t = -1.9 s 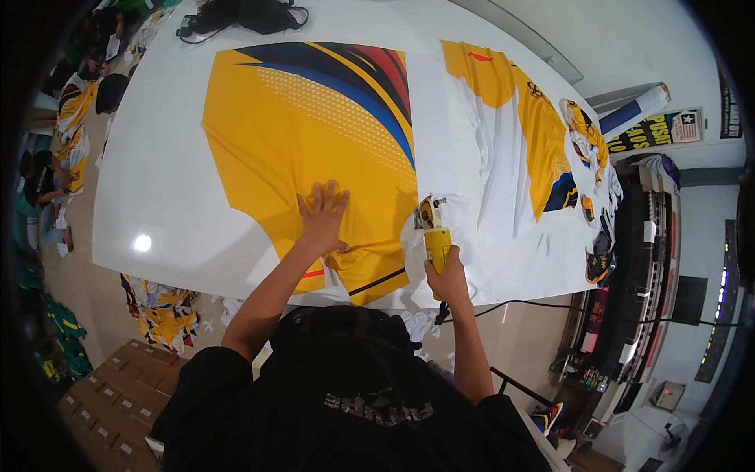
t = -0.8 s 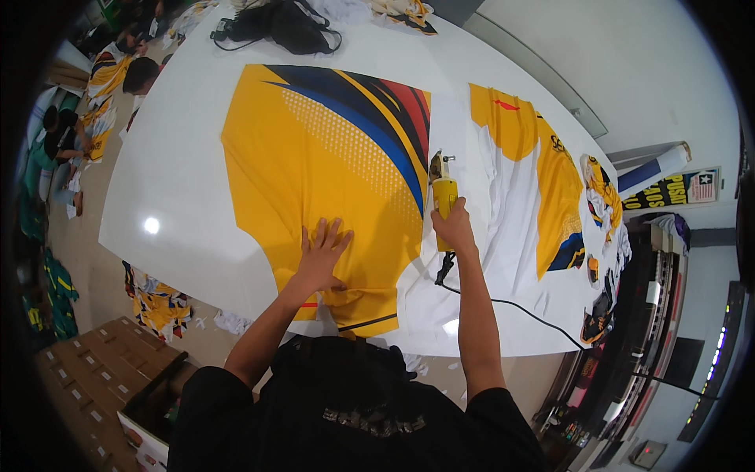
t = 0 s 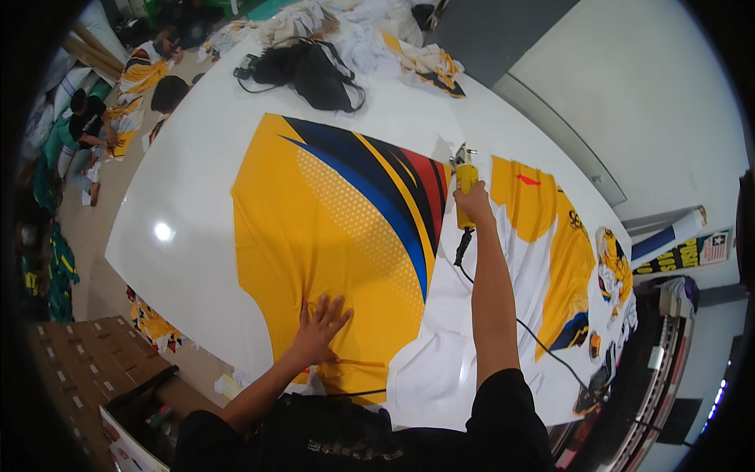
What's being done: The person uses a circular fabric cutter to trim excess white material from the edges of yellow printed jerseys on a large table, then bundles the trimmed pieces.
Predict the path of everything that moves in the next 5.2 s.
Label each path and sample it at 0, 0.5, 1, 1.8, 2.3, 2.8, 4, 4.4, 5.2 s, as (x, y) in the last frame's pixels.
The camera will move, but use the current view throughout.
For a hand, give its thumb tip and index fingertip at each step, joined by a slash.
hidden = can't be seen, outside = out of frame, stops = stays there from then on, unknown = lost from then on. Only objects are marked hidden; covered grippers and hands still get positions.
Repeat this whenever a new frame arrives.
yellow electric circular fabric cutter: (466, 183) (468, 314) (440, 364) (489, 408) (520, 411) (555, 335) (484, 418) (410, 447) (407, 433)
yellow jersey panel with stripes: (336, 242) (326, 266) (227, 316) hidden hidden hidden hidden hidden hidden
yellow GEMAR jersey panel: (569, 274) (569, 274) (569, 274) (569, 274) (569, 274) (529, 243) (490, 323) stops
yellow sleeve piece with white fabric: (525, 210) (525, 210) (525, 210) (525, 210) (528, 210) (449, 139) (415, 207) stops
left hand: (336, 362)/(351, 312) (281, 334)/(276, 317) (170, 325)/(158, 318) (410, 350)/(415, 324) (522, 246)/(521, 225) (438, 164)/(436, 139) (325, 372)/(332, 319) (334, 381)/(346, 332) unknown
right hand: (456, 191)/(478, 188) (457, 319)/(472, 311) (427, 376)/(446, 364) (476, 413)/(480, 412) (510, 416)/(512, 416) (548, 341)/(550, 339) (471, 429)/(483, 423) (398, 464)/(422, 456) (393, 449)/(413, 444)

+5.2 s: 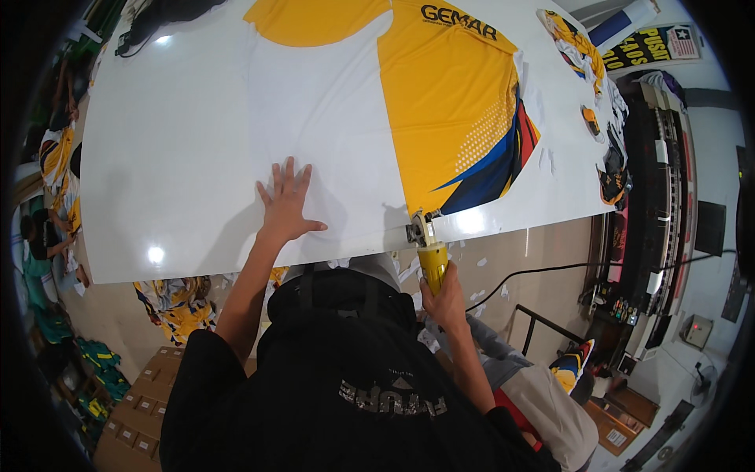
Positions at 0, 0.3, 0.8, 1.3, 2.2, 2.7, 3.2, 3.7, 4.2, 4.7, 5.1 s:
yellow electric circular fabric cutter: (431, 254) (429, 240) (424, 206) (417, 166) (399, 77) (395, 52) (441, 121) (534, 162) (447, 175) (428, 155) (434, 143)
yellow GEMAR jersey panel: (454, 106) (454, 106) (454, 106) (454, 106) (454, 106) (454, 106) (454, 106) (477, 103) stops
yellow sleeve piece with white fabric: (319, 35) (319, 35) (319, 35) (319, 35) (319, 35) (319, 35) (319, 24) (331, 100) (325, 112) stops
right hand: (425, 281)/(444, 265) (424, 268)/(442, 251) (420, 235)/(439, 218) (413, 191)/(432, 178) (394, 99)/(416, 92) (388, 70)/(411, 64) (436, 134)/(443, 131) (521, 177)/(529, 176) (440, 201)/(459, 194) (412, 173)/(434, 176) (417, 159)/(440, 161)

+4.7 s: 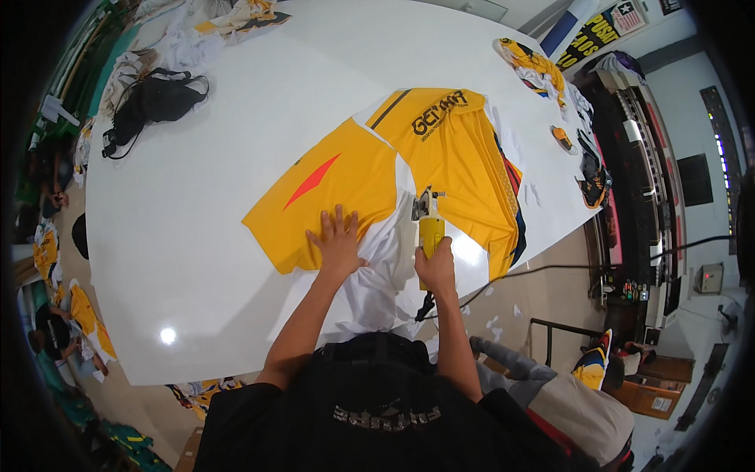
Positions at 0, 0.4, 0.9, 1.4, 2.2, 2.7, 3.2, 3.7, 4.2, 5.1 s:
yellow electric circular fabric cutter: (431, 230) (433, 218) (433, 196) (425, 176) (414, 151) (400, 136) (385, 124) (451, 106) (568, 178) (531, 176)
yellow GEMAR jersey panel: (462, 177) (462, 177) (462, 177) (462, 177) (462, 177) (462, 177) (462, 177) (462, 177) (504, 199) (370, 115)
yellow sleeve piece with white fabric: (330, 206) (330, 206) (330, 206) (330, 206) (330, 206) (330, 206) (330, 206) (231, 245) (212, 252) (212, 252)
left hand: (366, 266)/(354, 214) (366, 266)/(355, 213) (363, 265)/(352, 212) (360, 267)/(347, 213) (360, 269)/(347, 213) (360, 269)/(347, 213) (363, 269)/(350, 213) (263, 220)/(233, 206) (488, 211)/(500, 194) (328, 207)/(309, 155)
right hand: (420, 250)/(439, 247) (422, 237)/(441, 233) (430, 219)/(444, 210) (431, 199)/(442, 185) (425, 174)/(432, 158) (412, 158)/(418, 140) (395, 143)/(401, 125) (453, 117)/(454, 117) (566, 182)/(566, 183) (529, 187)/(532, 184)

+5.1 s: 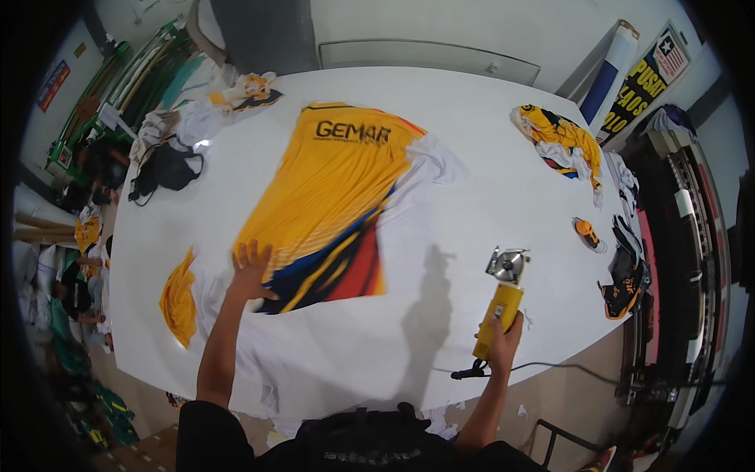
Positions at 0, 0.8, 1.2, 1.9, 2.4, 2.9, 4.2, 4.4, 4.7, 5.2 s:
yellow electric circular fabric cutter: (503, 301) (464, 327) (472, 368) (348, 213) (413, 306) (430, 372) (405, 367) (398, 357) (386, 342) (351, 293)
yellow GEMAR jersey panel: (330, 212) (306, 245) (260, 258) (242, 252) (259, 263) (274, 274) stops
white fabric offcut strip: (419, 206) (398, 256) (334, 245) (326, 246) stops
left hand: (276, 299)/(266, 248) (336, 271)/(329, 228) (222, 197)/(205, 192) (309, 317)/(267, 290) (307, 354)/(268, 320) (348, 379)/(331, 350) (376, 399)/(365, 373) stops
right hand: (493, 316)/(504, 310) (455, 342)/(462, 335) (462, 382)/(472, 372) (349, 230)/(362, 217) (411, 323)/(422, 313) (430, 395)/(447, 377) (412, 389)/(422, 368) (406, 382)/(417, 361) (394, 366)/(403, 346) (360, 316)/(371, 298)

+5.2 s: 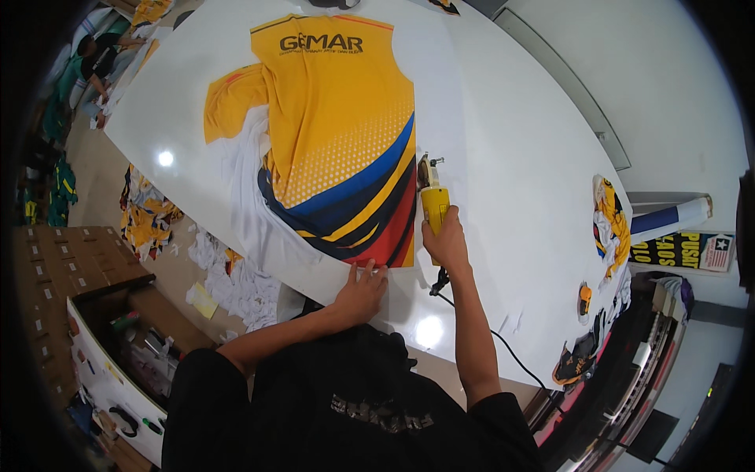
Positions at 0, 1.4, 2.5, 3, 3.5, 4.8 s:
yellow electric circular fabric cutter: (434, 198) (448, 102) (422, 75) (415, 58) (415, 41) (418, 292)
yellow GEMAR jersey panel: (339, 142) (339, 142) (339, 142) (339, 142) (339, 142) (318, 155)
left hand: (375, 307)/(384, 278) (389, 307)/(392, 282) (395, 307)/(398, 283) (396, 311)/(402, 288) (391, 317)/(394, 300) (338, 231)/(333, 177)
right hand: (427, 223)/(446, 214) (456, 121)/(464, 106) (426, 94)/(439, 83) (410, 73)/(431, 66) (406, 49)/(430, 46) (407, 317)/(431, 306)

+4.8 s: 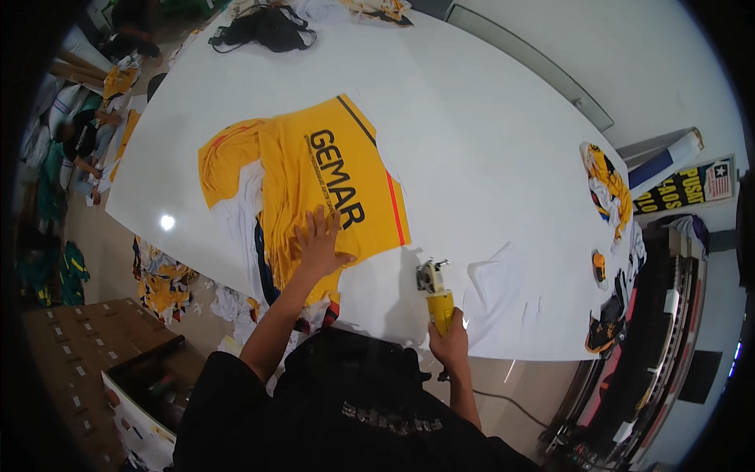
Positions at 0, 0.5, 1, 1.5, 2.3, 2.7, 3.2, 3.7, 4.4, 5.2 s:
yellow electric circular fabric cutter: (438, 300) (426, 284) (424, 271) (422, 238) (428, 227) (422, 228) (415, 222) (405, 207) (400, 183) (414, 192)
left hand: (351, 261)/(335, 212) (346, 272)/(333, 219) (346, 273)/(335, 220) (348, 273)/(337, 221) (329, 284)/(320, 227) unknown
right hand: (433, 325)/(453, 310) (419, 310)/(438, 297) (419, 297)/(438, 286) (419, 264)/(437, 253) (436, 253)/(448, 235) (433, 252)/(442, 232) (425, 247)/(436, 230) (407, 231)/(422, 218) (391, 203)/(413, 196) (408, 210)/(429, 200)

